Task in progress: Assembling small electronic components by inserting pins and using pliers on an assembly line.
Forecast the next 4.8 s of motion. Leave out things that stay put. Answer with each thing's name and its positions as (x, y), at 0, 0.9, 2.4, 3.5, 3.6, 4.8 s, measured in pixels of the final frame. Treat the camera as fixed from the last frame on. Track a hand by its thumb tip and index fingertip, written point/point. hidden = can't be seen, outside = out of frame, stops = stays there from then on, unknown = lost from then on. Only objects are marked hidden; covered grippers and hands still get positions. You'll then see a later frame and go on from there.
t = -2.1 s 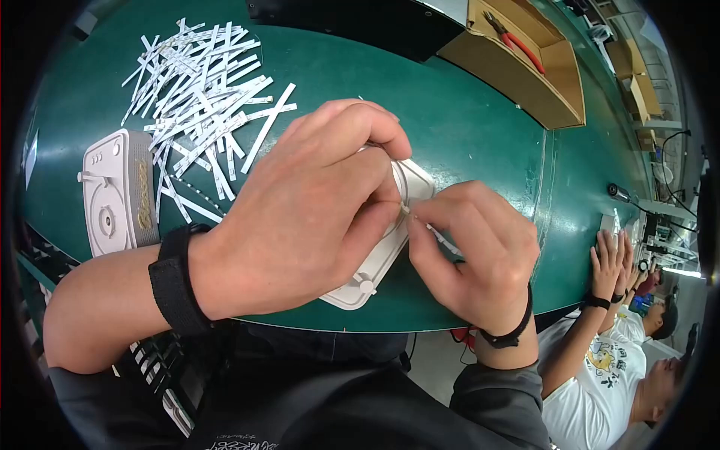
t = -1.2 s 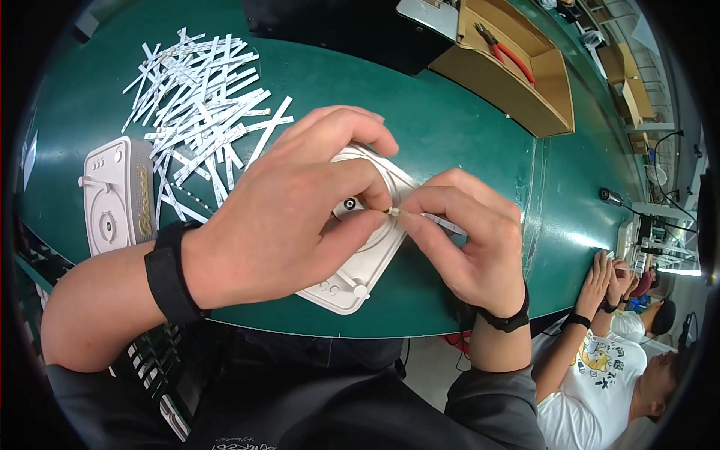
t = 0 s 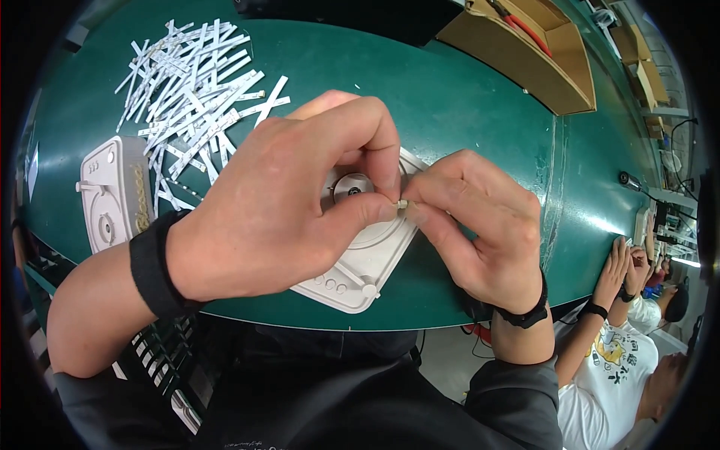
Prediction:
white record-player-shaped speaker: (358, 225) (544, 205) (593, 217) stops
white record-player-shaped speaker: (112, 197) (100, 237) (309, 261) (321, 235) (319, 233) (407, 219)
white LED strip: (414, 206) hidden (610, 269) stops
white LED strip: hidden hidden (411, 238) (381, 203) (380, 201) (500, 162)
left hand: (364, 213)/(372, 180) (149, 267)/(113, 124) (336, 202)/(351, 160) (277, 242)/(293, 211) (278, 241)/(297, 211) (351, 227)/(405, 207)
right hand: (417, 206)/(410, 196) (510, 246)/(576, 198) (404, 225)/(404, 232) (385, 201)/(383, 181) (383, 202)/(380, 182) (492, 159)/(476, 157)

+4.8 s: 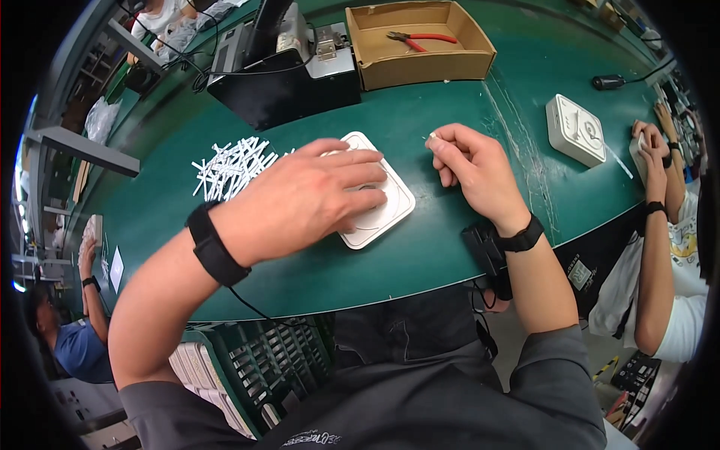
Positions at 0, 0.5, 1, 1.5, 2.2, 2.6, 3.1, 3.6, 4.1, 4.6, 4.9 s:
white record-player-shaped speaker: (366, 191) (355, 197) (348, 201) (332, 202) (372, 214) (368, 214) (377, 227) stops
red-handled cutting pliers: (417, 40) (417, 40) (417, 40) (417, 40) (424, 50) (442, 5) (433, 232) (430, 230) (432, 226) (433, 227) (437, 233)
white LED strip: (433, 137) (430, 139) (421, 162) (433, 167) (424, 160) stops
left hand: (354, 219)/(376, 192) (340, 207)/(358, 190) (338, 216)/(340, 208) (322, 226)/(320, 174) (362, 272)/(354, 190) (371, 282)/(345, 189) (373, 300)/(343, 195) stops
right hand: (432, 139)/(427, 146) (426, 145)/(425, 153) (420, 166)/(419, 175) (430, 173)/(434, 166) (437, 70)/(446, 46) (450, 19)/(456, 7) (451, 259)/(448, 210) (451, 256)/(448, 205) (454, 252)/(448, 201) (455, 250)/(448, 208) (447, 254)/(446, 214)

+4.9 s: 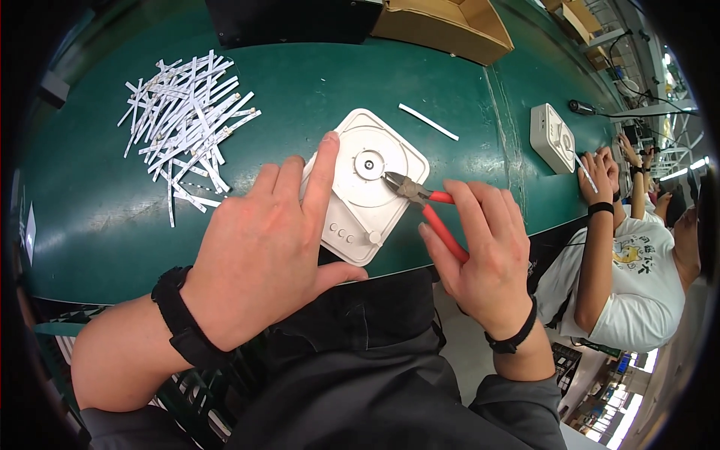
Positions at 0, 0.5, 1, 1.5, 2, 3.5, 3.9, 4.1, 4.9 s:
white record-player-shaped speaker: (366, 187) (364, 185) (364, 173) (351, 167) (348, 171) (339, 171) stops
red-handled cutting pliers: (430, 204) (429, 205) (471, 61) (438, 16) stops
white LED strip: (429, 121) (429, 121) (429, 121) (429, 121) (402, 108) (428, 184) (426, 180) (421, 179) (423, 186)
left hand: (340, 278)/(324, 139) (342, 275)/(325, 140) (353, 247)/(357, 160) (342, 191)/(353, 168) (356, 184)/(351, 172) (368, 184)/(364, 180) (365, 189)/(360, 183) stops
right hand: (435, 229)/(449, 185) (427, 233)/(438, 197) (469, 78)/(485, 56) (426, 78)/(434, 65) (405, 117)/(405, 111) (401, 192)/(397, 183) (404, 193)/(396, 182) (403, 191)/(395, 183) (392, 194)/(386, 187)

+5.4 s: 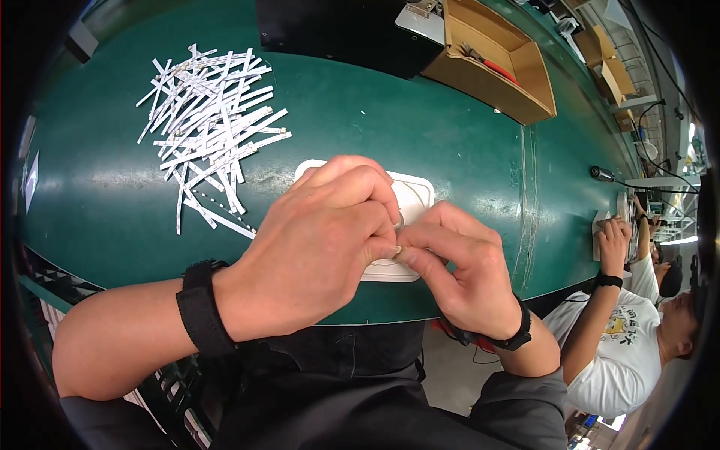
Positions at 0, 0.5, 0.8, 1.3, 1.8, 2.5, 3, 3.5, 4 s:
white record-player-shaped speaker: (367, 223) (368, 226) (367, 225) (370, 228) (532, 177) (574, 192) stops
white record-player-shaped speaker: hidden hidden hidden hidden (115, 392) (140, 350) (88, 403) (377, 256) (378, 254)
white LED strip: (409, 251) (400, 246) (394, 250) (414, 251) hidden hidden hidden hidden hidden
left hand: (379, 246)/(377, 242) (377, 244)/(376, 238) (370, 247)/(370, 242) (373, 218)/(370, 202) unknown
right hand: (407, 253)/(400, 245) (409, 252)/(402, 240) (402, 254)/(394, 243) (405, 262)/(412, 212) (535, 205)/(562, 170) (262, 219)/(265, 198) (277, 189)/(283, 181) (382, 136)/(386, 131) (399, 234)/(404, 231)

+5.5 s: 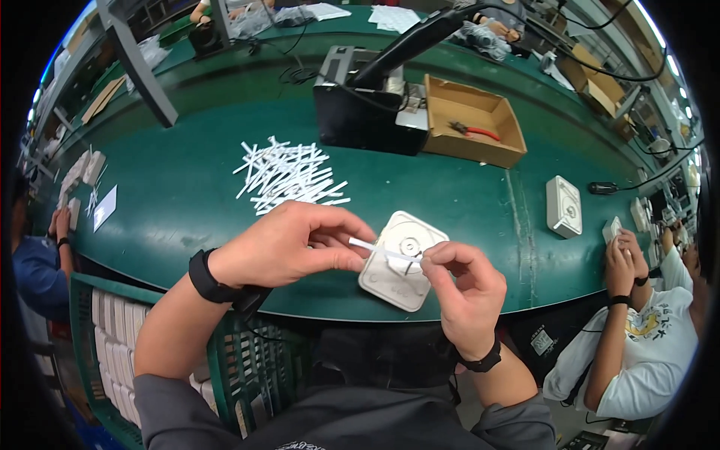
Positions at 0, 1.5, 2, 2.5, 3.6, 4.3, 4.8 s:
white record-player-shaped speaker: (403, 260) (405, 270) (405, 273) (409, 273) (412, 276) (417, 283) (414, 274)
white LED strip: (385, 251) (442, 268) (465, 270) (470, 271) (469, 277) (468, 288) (503, 267)
left hand: (359, 252)/(368, 242) (419, 253)/(422, 245) (427, 256)/(431, 245) (428, 251)/(426, 247) (427, 260)/(422, 259) (427, 264)/(422, 262) (421, 212)/(416, 203)
right hand: (426, 267)/(432, 258) (447, 269)/(445, 262) (443, 261)/(442, 254) (447, 263)/(445, 255) (445, 269)/(443, 274) (440, 274)/(436, 276) (412, 311)/(426, 234)

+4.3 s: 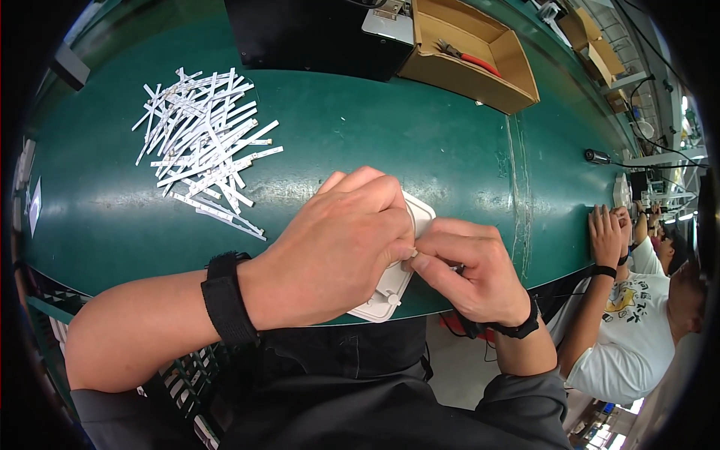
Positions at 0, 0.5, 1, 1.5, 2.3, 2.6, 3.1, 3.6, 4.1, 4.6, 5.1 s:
white record-player-shaped speaker: (382, 256) (379, 238) (547, 169) (564, 170) stops
white record-player-shaped speaker: hidden hidden hidden (145, 354) (145, 349) (119, 360) hidden (380, 183) (371, 200) stops
white LED strip: (450, 265) (494, 241) (531, 218) (560, 199) stops
white LED strip: hidden hidden hidden (132, 300) (187, 178) (243, 197) (519, 108) (636, 117) (612, 85) (585, 25) (584, 30)
left hand: (401, 250)/(394, 247) (401, 180)/(390, 159) unknown
right hand: (419, 261)/(413, 262) (378, 302)/(401, 204) (503, 200)/(541, 157) (268, 222)/(284, 201) (280, 194)/(288, 182) (286, 176)/(288, 162) (380, 151)/(383, 147) (457, 125)/(459, 118) (437, 161)/(431, 140) (436, 163)/(432, 149) (430, 164)/(432, 146)

